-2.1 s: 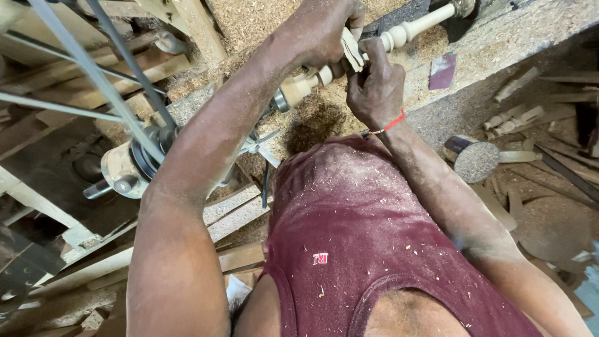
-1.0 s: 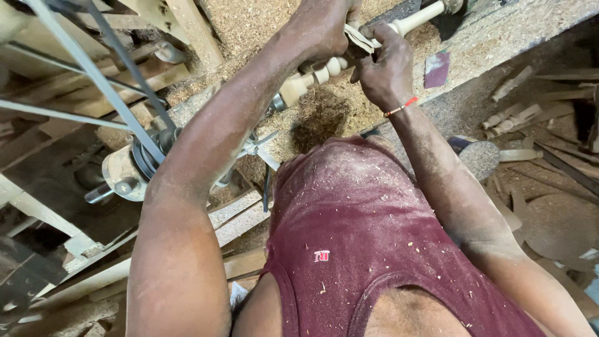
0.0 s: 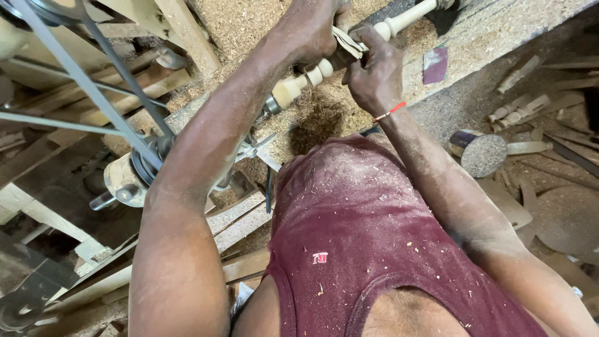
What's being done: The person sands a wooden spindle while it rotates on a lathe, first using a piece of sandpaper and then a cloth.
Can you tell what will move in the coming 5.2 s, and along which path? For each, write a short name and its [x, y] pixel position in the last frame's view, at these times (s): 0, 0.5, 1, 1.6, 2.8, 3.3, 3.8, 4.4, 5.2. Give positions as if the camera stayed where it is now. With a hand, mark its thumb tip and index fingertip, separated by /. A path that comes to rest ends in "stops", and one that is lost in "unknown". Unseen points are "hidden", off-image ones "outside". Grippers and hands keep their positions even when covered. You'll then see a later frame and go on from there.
folded pale sandpaper: [348, 42] [338, 46] [326, 55] [326, 63] [325, 66] [324, 66] [348, 32] [340, 52] [339, 55]
left hand: [335, 40]/[334, 34] [329, 60]/[327, 40] [318, 56]/[316, 43] [309, 57]/[316, 48] [318, 66]/[325, 36] [320, 64]/[322, 40] [323, 47]/[325, 24] [326, 63]/[324, 38] [330, 58]/[330, 40]
right hand: [359, 54]/[348, 42] [341, 53]/[342, 44] [340, 65]/[336, 57] [335, 79]/[330, 57] [344, 79]/[328, 55] [343, 83]/[327, 54] [352, 50]/[347, 52] [341, 64]/[342, 46] [336, 66]/[341, 48]

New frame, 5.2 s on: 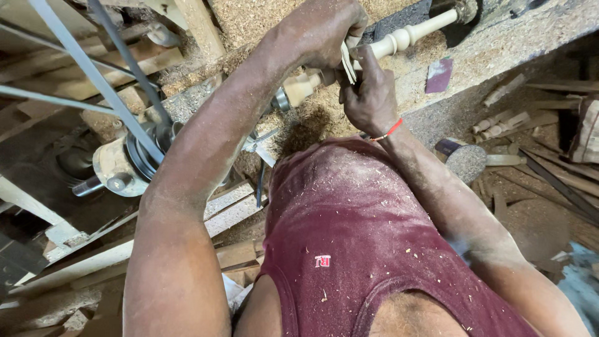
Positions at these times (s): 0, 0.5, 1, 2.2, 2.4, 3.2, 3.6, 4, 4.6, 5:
folded pale sandpaper: [348, 62] [352, 56] [354, 52] [338, 72] [338, 71] [339, 67] [337, 64] stops
left hand: [339, 64]/[341, 46] [342, 74]/[340, 45] [340, 66]/[341, 40] [322, 72]/[326, 54] [324, 73]/[328, 52] [318, 54]/[328, 47] [322, 53]/[324, 50] [328, 47]/[327, 43] [331, 62]/[328, 46] [334, 48]/[328, 42]
right hand: [344, 73]/[352, 55] [349, 72]/[356, 42] [354, 70]/[362, 40] [340, 82]/[335, 60] [340, 80]/[333, 59] [349, 82]/[337, 63] [354, 73]/[348, 65] [356, 70]/[351, 63] stops

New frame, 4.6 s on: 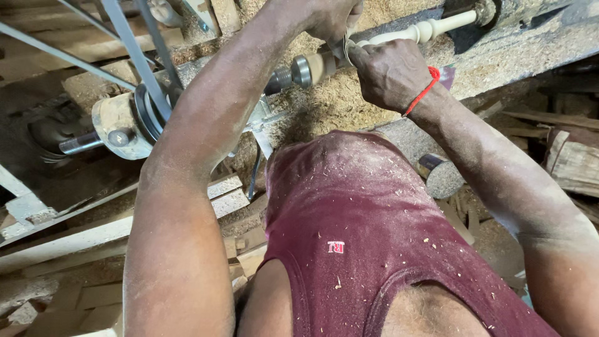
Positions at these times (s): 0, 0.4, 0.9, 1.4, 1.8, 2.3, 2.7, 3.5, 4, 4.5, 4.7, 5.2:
folded pale sandpaper: [348, 50] [350, 44] [351, 39] [359, 37] [442, 55] [407, 105] [393, 96] [399, 108] stops
maroon sandpaper piece: [446, 78] [446, 78] [446, 78] [446, 78] [446, 78] [446, 78] [446, 78] [445, 96] [451, 103] [456, 100] [454, 96] [459, 98]
left hand: [338, 52]/[337, 35] [343, 38]/[339, 31] [346, 40]/[341, 30] [345, 39]/[338, 23] [357, 27]/[348, 21] [330, 48]/[324, 50] [306, 59]/[306, 53] [317, 69]/[313, 64] [326, 74]/[320, 69] [327, 68]/[323, 65] [327, 67]/[326, 61] [327, 78]/[336, 62]
right hand: [367, 62]/[359, 54] [365, 58]/[359, 51] [363, 59]/[358, 51] [359, 56]/[351, 52] [417, 71]/[408, 80] [388, 119]/[382, 126] [377, 104]/[375, 111] [411, 111]/[429, 114] [418, 113]/[432, 113] [414, 117]/[419, 110] [415, 114]/[420, 107] [424, 113]/[427, 109]

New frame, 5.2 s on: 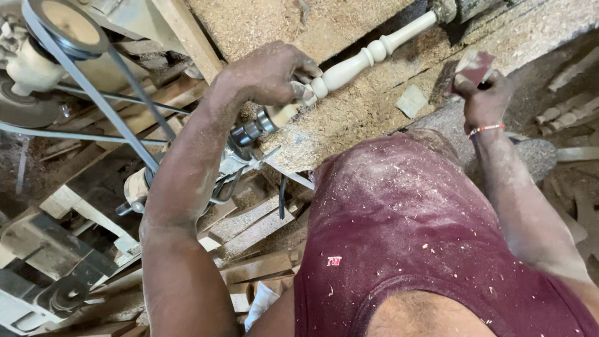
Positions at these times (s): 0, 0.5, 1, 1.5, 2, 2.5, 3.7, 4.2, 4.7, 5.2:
folded pale sandpaper: [412, 101] [412, 101] [412, 101] [412, 101] [412, 101] [417, 77] [347, 46] [342, 42] [350, 34] [351, 35]
maroon sandpaper piece: [474, 68] [485, 50] [479, 34] stops
left hand: [307, 98]/[316, 77] [332, 91]/[337, 57] [327, 61]/[337, 31] [313, 58]/[322, 27] [315, 53]/[323, 27] [326, 55]/[327, 25] [344, 68]/[344, 30] [342, 61]/[349, 31] [351, 52]/[359, 16] [330, 62]/[350, 29]
right hand: [460, 84]/[463, 79] [473, 73]/[513, 52] [474, 66]/[484, 56] [477, 68]/[486, 59] [433, 86]/[442, 78] [409, 87]/[424, 78] [343, 67]/[342, 54] stops

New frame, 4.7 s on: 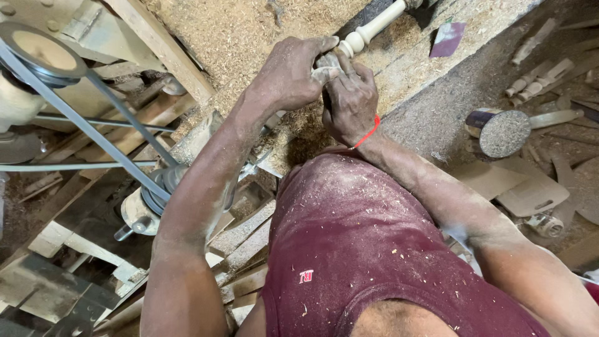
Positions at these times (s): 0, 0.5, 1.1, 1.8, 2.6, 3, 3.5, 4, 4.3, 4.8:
folded pale sandpaper: [328, 64] [328, 64] [368, 40] [359, 41] [348, 58] [357, 41] [366, 38] [363, 37] [361, 32] [352, 51]
left hand: [330, 72]/[334, 37] [311, 82]/[326, 48] [344, 64]/[344, 26] [330, 32]/[342, 27] [327, 48]/[335, 42] [343, 37]/[334, 35] [348, 28]/[353, 24] [341, 27]/[346, 26] [341, 31]/[338, 24] [346, 41]/[339, 32]
right hand: [327, 85]/[327, 77] [326, 89]/[323, 77] [382, 41]/[370, 26] [361, 47]/[364, 44] [360, 60]/[348, 47] [356, 46]/[353, 45] [357, 42]/[363, 37] [350, 43]/[362, 36] [348, 41]/[361, 37] [357, 44]/[356, 36]

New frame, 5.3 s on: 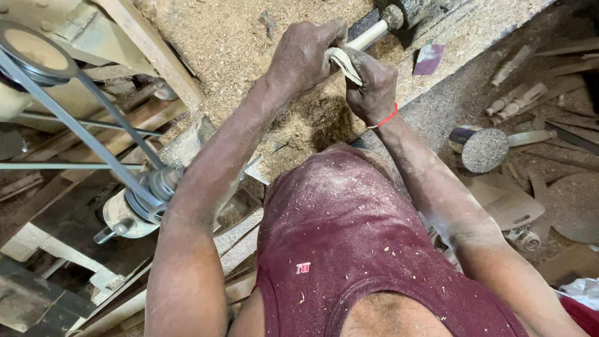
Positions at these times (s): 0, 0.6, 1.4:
folded pale sandpaper: [344, 65] [362, 34] [352, 41]
left hand: [344, 49]/[340, 47] [340, 26]/[339, 19] [330, 24]/[339, 21]
right hand: [350, 66]/[344, 51] [370, 38]/[353, 35] [348, 39]/[351, 38]

